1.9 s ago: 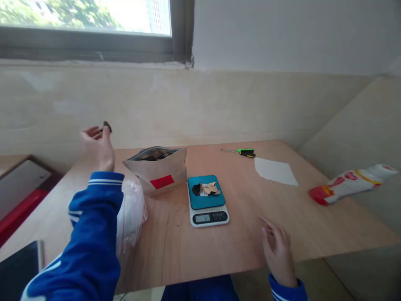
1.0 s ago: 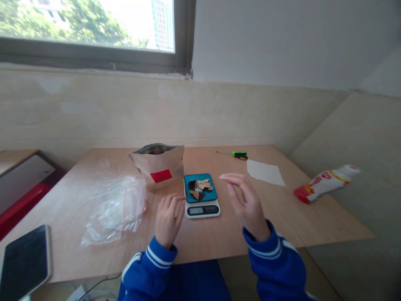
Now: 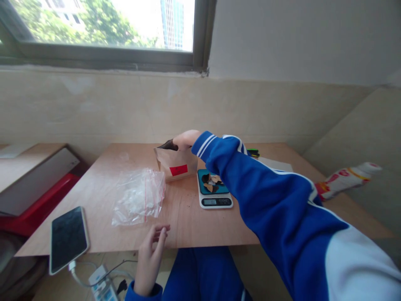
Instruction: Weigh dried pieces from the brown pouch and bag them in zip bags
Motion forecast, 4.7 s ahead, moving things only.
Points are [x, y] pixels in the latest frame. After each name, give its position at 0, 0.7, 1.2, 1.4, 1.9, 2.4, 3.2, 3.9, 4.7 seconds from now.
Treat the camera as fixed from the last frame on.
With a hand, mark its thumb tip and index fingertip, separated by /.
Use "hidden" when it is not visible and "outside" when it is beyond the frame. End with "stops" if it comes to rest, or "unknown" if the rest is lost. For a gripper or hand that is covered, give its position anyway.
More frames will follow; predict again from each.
curled dark dried piece: hidden hidden [172, 142] [177, 132] [219, 162] [216, 171] [216, 171] hidden hidden
left hand: [166, 230]/[168, 229] [161, 232]/[164, 229] [160, 233]/[161, 230] [161, 234]/[163, 230] [167, 232]/[168, 230] [163, 234]/[165, 231] [149, 228]/[149, 223] [145, 234]/[147, 230] [145, 235]/[147, 231]

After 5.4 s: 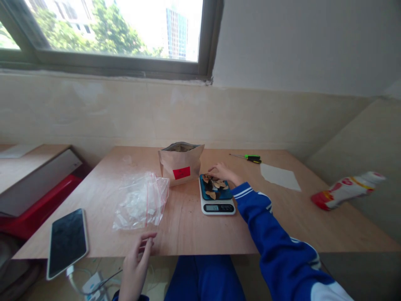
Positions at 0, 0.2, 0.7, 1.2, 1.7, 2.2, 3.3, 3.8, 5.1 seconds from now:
small clear zip bag: hidden hidden hidden [160, 187] [191, 191] [193, 205] [195, 198] stops
left hand: [154, 240]/[155, 236] [152, 241]/[154, 237] [152, 221]/[151, 215] [164, 200]/[164, 203] [195, 212]/[192, 209] [180, 206]/[182, 197] [187, 191]/[188, 197] [191, 191]/[193, 195] [186, 188]/[187, 197]
right hand: [209, 174]/[210, 174] [219, 168]/[216, 168] [258, 216]/[251, 212] [263, 228]/[256, 223] [203, 212]/[199, 204] [210, 204]/[209, 193] [219, 181]/[217, 180] [225, 172]/[216, 174] [211, 176]/[213, 164]

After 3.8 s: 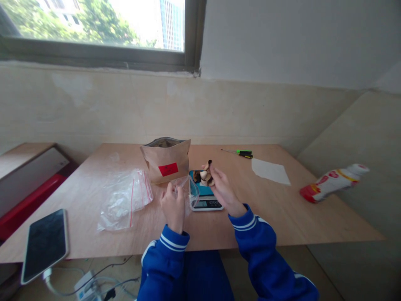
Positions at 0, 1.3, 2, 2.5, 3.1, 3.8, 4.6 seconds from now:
small clear zip bag: [185, 192] [181, 193] [179, 194] [181, 192] [197, 204] [201, 216] [195, 218]
small bunch of dark dried pieces: hidden [206, 169] [178, 195] hidden hidden hidden hidden
left hand: [177, 187]/[179, 192] [171, 185]/[173, 194] [165, 187]/[169, 191] unknown
right hand: [210, 167]/[202, 170] [198, 172]/[200, 160] [180, 201]/[172, 170] [188, 201]/[191, 184] [223, 193]/[212, 192] [228, 202]/[220, 204] [212, 208]/[209, 208]

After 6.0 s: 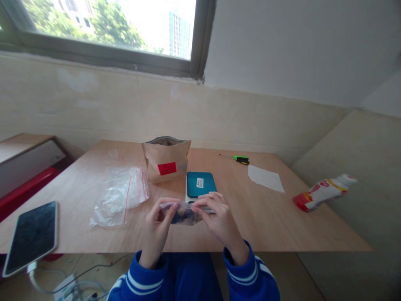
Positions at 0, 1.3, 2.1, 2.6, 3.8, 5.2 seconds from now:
brown paper pouch with red label: [167, 160] [167, 160] [167, 160] [167, 160] [167, 160] [165, 171]
small clear zip bag: [185, 213] [185, 213] [186, 208] [187, 212] [235, 178] [234, 179]
left hand: [176, 204]/[177, 204] [177, 202]/[178, 207] [177, 199]/[178, 200] [172, 195]/[173, 200] [177, 176]/[175, 164] [163, 180]/[164, 175]
right hand: [195, 205]/[195, 207] [190, 199]/[189, 205] [187, 197]/[188, 203] [197, 197]/[192, 203] [244, 176]/[243, 178] unknown

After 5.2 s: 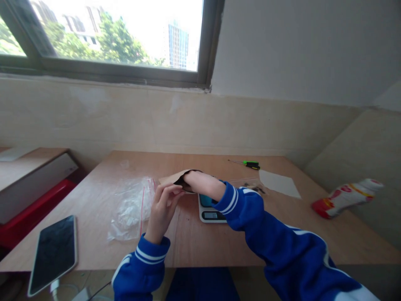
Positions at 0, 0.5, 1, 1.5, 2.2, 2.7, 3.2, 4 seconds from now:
brown paper pouch with red label: [179, 181] [184, 174] [181, 170] [182, 170] [182, 171] [178, 182] stops
handful of tan and dark dried pieces: hidden hidden [217, 183] [219, 188] [222, 196] stops
left hand: [179, 193]/[181, 188] [175, 180]/[171, 169] [177, 171]/[169, 156] [177, 172]/[170, 156] [175, 174]/[171, 159] [172, 190]/[176, 187] [175, 197]/[181, 194] [174, 197]/[181, 193]

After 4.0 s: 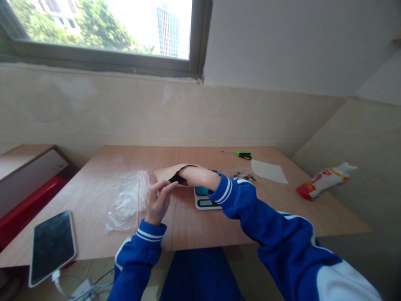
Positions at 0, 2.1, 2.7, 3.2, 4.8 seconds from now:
brown paper pouch with red label: [174, 175] [173, 173] [178, 171] [180, 170] [173, 173]
small brown dried piece: hidden hidden [196, 157] [204, 184] hidden
left hand: [170, 187]/[176, 183] [165, 185]/[173, 181] [164, 180]/[169, 175] [164, 177]/[167, 173] [168, 183]/[173, 179]
right hand: [178, 180]/[171, 178] [174, 176]/[168, 177] [198, 163]/[196, 158] [202, 186]/[201, 184] [179, 178]/[174, 178]

